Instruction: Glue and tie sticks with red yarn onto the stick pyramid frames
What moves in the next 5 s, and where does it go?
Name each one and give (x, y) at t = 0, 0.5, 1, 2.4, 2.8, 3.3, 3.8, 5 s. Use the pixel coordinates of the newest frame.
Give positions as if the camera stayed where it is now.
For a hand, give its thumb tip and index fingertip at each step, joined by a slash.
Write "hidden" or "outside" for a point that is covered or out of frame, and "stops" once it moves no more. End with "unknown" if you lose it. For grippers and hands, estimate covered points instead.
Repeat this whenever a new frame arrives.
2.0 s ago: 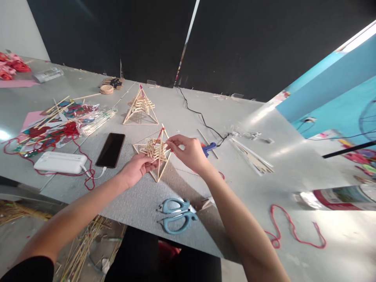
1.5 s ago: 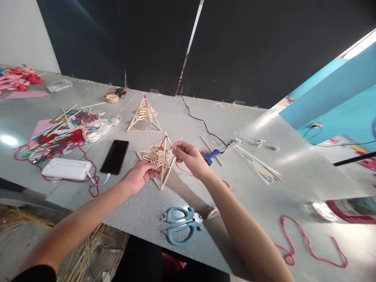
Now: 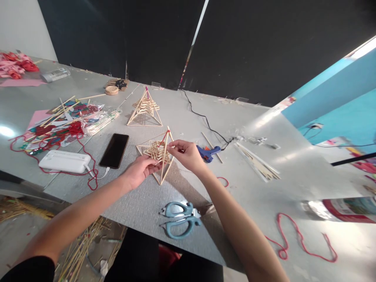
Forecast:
long strand of red yarn: (226, 182) (226, 182) (226, 182) (230, 181) (232, 180) (233, 181) (235, 181) (215, 182)
right hand: (166, 148)/(167, 149) (166, 149)/(167, 149) (168, 150)/(165, 148) (178, 149)/(170, 140) (172, 150)/(167, 144) (173, 152)/(164, 150) (176, 152)/(164, 146) (214, 149)/(209, 146)

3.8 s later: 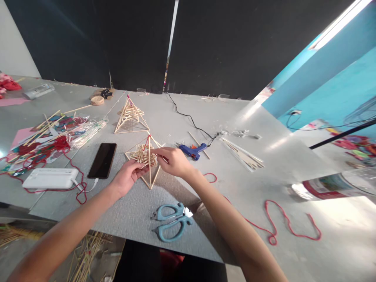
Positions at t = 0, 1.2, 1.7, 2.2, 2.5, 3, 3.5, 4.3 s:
blue hot glue gun: (192, 150) (195, 147) (181, 151) stops
long strand of red yarn: (214, 178) (203, 180) stops
right hand: (160, 156)/(149, 152) (198, 149)/(193, 146) (174, 149)/(178, 145) (178, 153)/(177, 145) stops

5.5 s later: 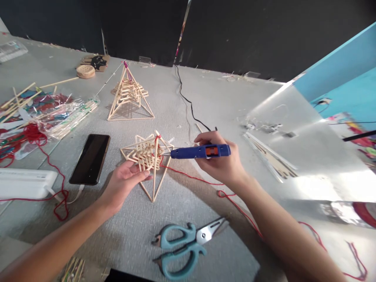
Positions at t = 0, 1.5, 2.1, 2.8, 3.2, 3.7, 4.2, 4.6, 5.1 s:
blue hot glue gun: (200, 152) (196, 155) (196, 154) (202, 156) (196, 157) (204, 168) (198, 159) (196, 161) (200, 162)
right hand: (197, 152)/(195, 144) (198, 154)/(192, 147) (197, 154)/(192, 146) (202, 154)/(196, 146) (199, 152)/(192, 147) (199, 153)/(196, 154) (196, 149)/(193, 149) (193, 151)/(192, 151) (200, 151)/(195, 151)

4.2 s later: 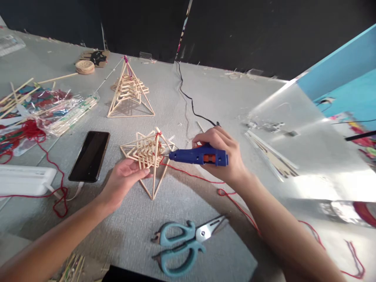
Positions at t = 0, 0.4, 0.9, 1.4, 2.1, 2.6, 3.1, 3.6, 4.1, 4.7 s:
blue hot glue gun: (199, 157) (197, 159) (201, 160) (200, 161) (204, 158) (201, 159) (207, 157) (206, 156) (199, 137) (202, 140)
right hand: (197, 147)/(194, 147) (194, 149)/(193, 149) (201, 149)/(196, 149) (199, 151)/(194, 149) (200, 147)/(197, 146) (200, 146)/(194, 147) (202, 146)/(198, 145) (202, 144)/(198, 146) (210, 141)/(202, 132) (179, 158)/(173, 149)

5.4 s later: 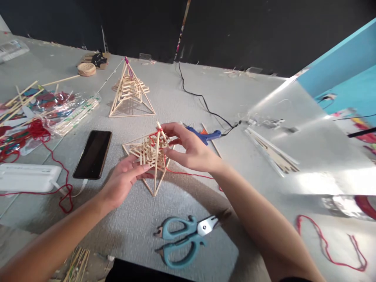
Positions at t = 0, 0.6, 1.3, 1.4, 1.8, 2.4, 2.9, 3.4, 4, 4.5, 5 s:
right hand: (164, 152)/(157, 134) (163, 153)/(155, 135) (170, 146)/(159, 130) (174, 145)/(163, 127) (160, 150)/(158, 130) (161, 149)/(159, 129) (164, 151)/(161, 135) (190, 133)/(180, 133) (157, 155)/(158, 132) (162, 159)/(164, 132) (158, 153)/(159, 136)

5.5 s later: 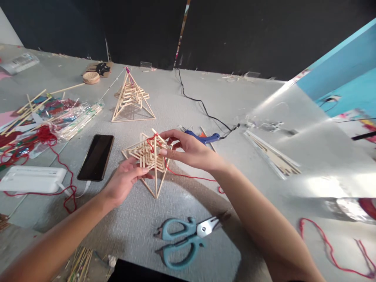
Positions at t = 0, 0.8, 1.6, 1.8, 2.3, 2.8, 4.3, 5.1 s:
long strand of red yarn: (220, 189) (220, 189) (220, 189) (220, 189) (220, 189) (221, 191) (216, 186) (206, 159)
right hand: (158, 154)/(156, 140) (161, 157)/(163, 126) (159, 157)/(163, 129) (157, 155)/(163, 132) (169, 143)/(166, 129) (160, 157)/(155, 155) (165, 159)/(158, 153) (166, 156)/(161, 136)

